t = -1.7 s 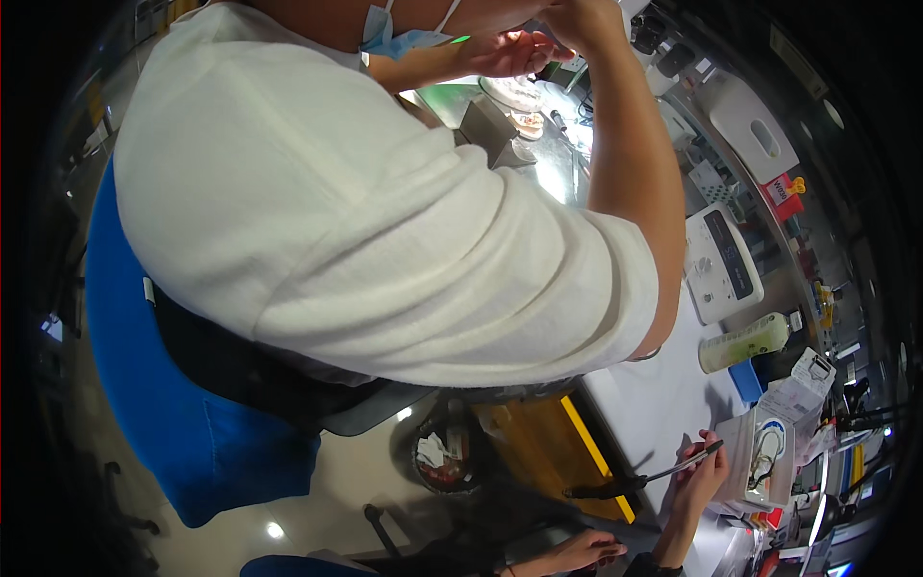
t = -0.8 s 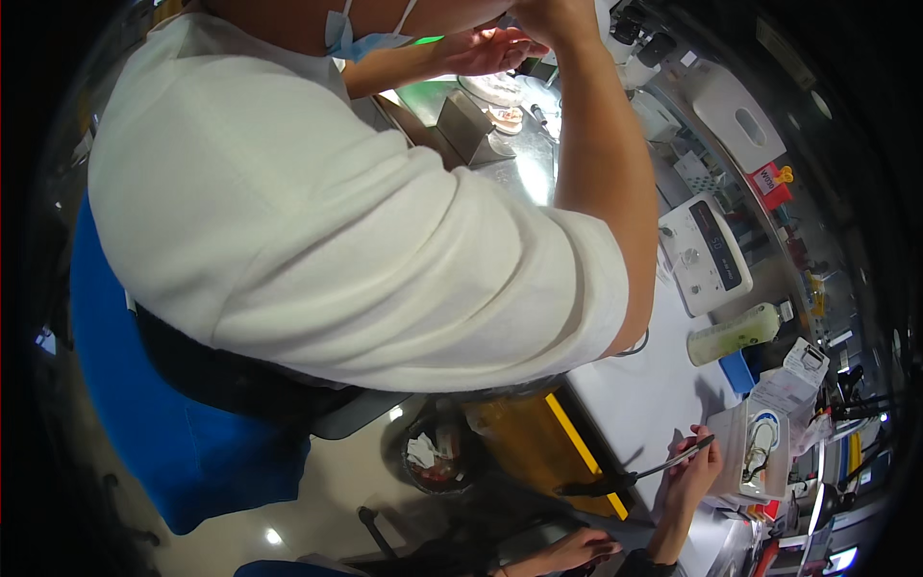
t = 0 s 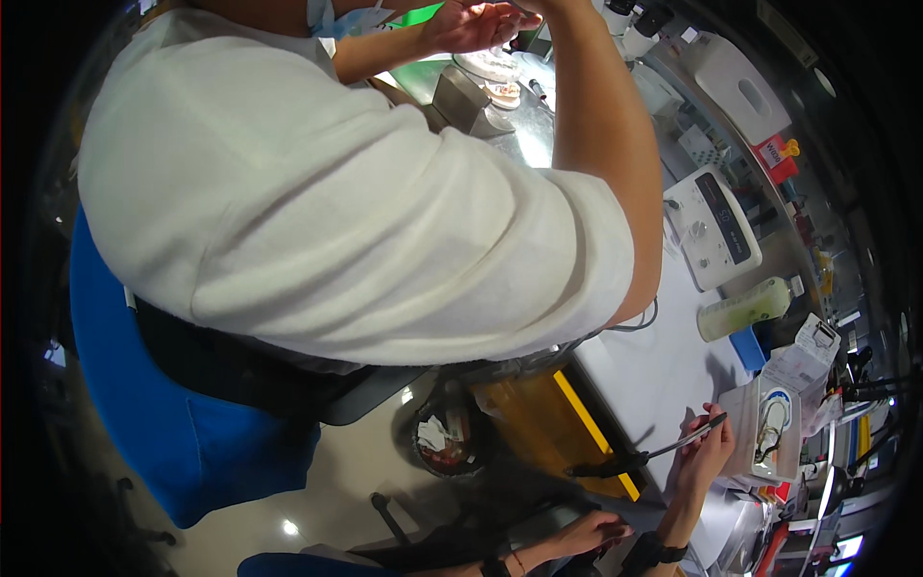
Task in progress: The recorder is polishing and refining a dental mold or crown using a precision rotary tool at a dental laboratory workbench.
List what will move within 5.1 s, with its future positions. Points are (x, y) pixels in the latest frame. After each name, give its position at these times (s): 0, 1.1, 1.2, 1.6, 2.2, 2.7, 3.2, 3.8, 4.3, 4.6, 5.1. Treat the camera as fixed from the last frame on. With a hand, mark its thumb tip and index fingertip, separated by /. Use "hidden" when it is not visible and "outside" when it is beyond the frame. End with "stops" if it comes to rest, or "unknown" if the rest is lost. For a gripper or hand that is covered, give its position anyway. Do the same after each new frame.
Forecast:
left hand: (630, 526)/(620, 539) (637, 532)/(633, 542) (636, 534)/(633, 543) (620, 543)/(627, 546) (628, 538)/(631, 544) (630, 536)/(631, 544) (628, 537)/(632, 543) stops

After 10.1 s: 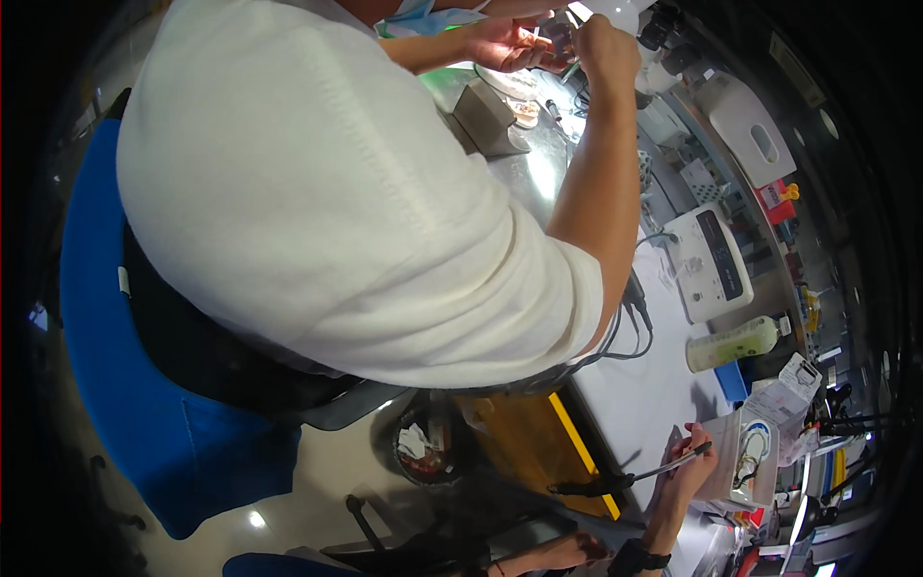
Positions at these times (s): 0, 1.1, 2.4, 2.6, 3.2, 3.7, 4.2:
left hand: (595, 554)/(601, 555) (712, 486)/(707, 451) (459, 560)/(447, 547) (484, 561)/(471, 551) (486, 546)/(467, 548) (476, 542)/(457, 551) (519, 539)/(504, 536)
right hand: (700, 422)/(687, 426) (757, 504)/(759, 493) unknown

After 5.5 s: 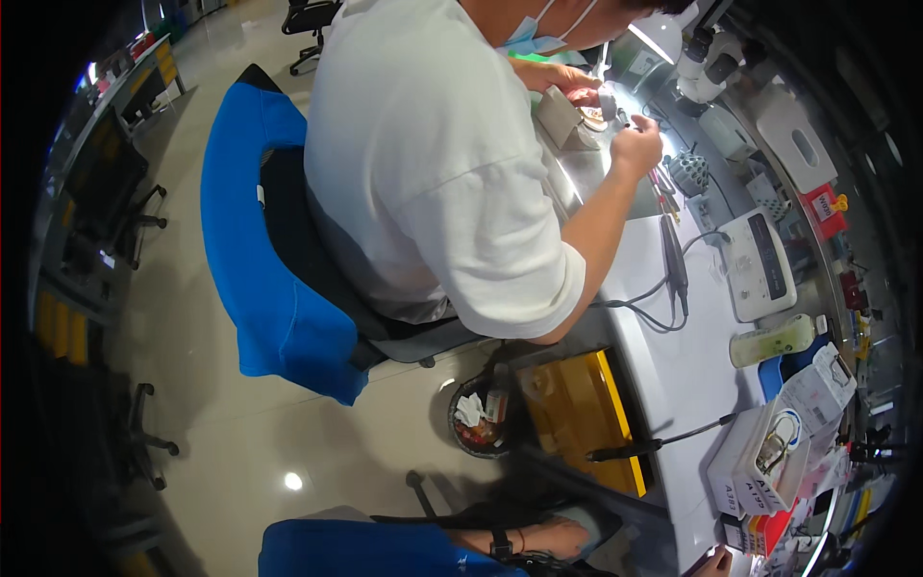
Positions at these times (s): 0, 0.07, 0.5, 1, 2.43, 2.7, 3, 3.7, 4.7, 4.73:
white plastic tray with dental articulator and paperwork: (764, 459) (764, 459) (764, 459) (764, 459) (764, 459) (764, 459) (764, 459) (764, 459) (727, 437) (728, 440)
gray dental arch model with thick base: hidden hidden hidden hidden (754, 360) (737, 388) (752, 435) (767, 523) stops
thin light gray dental arch model: hidden hidden hidden hidden (722, 384) (722, 384) (718, 356) (778, 492) stops
left hand: (577, 553)/(577, 546) (576, 551)/(576, 543) (578, 543)/(579, 532) (707, 407)/(714, 402) (583, 541)/(582, 533) (583, 543)/(580, 537) (568, 538)/(568, 525) (584, 549)/(589, 540) (700, 438)/(685, 433) (703, 441)/(688, 437)
right hand: (721, 547)/(717, 551) (722, 548)/(717, 552) (724, 542)/(721, 550) (713, 551)/(704, 560) (746, 394)/(770, 343) (731, 398)/(740, 375) (718, 369)/(722, 365) (797, 515)/(805, 501) (742, 567)/(740, 552) (745, 562)/(741, 549)

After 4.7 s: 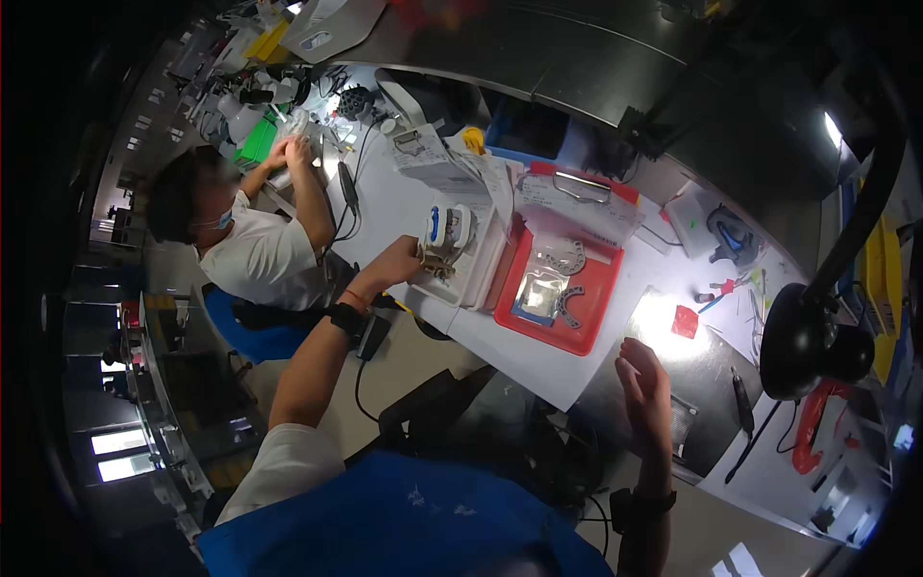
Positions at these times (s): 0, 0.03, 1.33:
white plastic tray with dental articulator and paperwork: (454, 245) (454, 248) (523, 256)
left hand: (430, 262)/(432, 263) (429, 265)/(432, 265) (465, 286)/(475, 266)
right hand: (617, 367)/(624, 343) (617, 360)/(623, 338) (625, 403)/(622, 391)

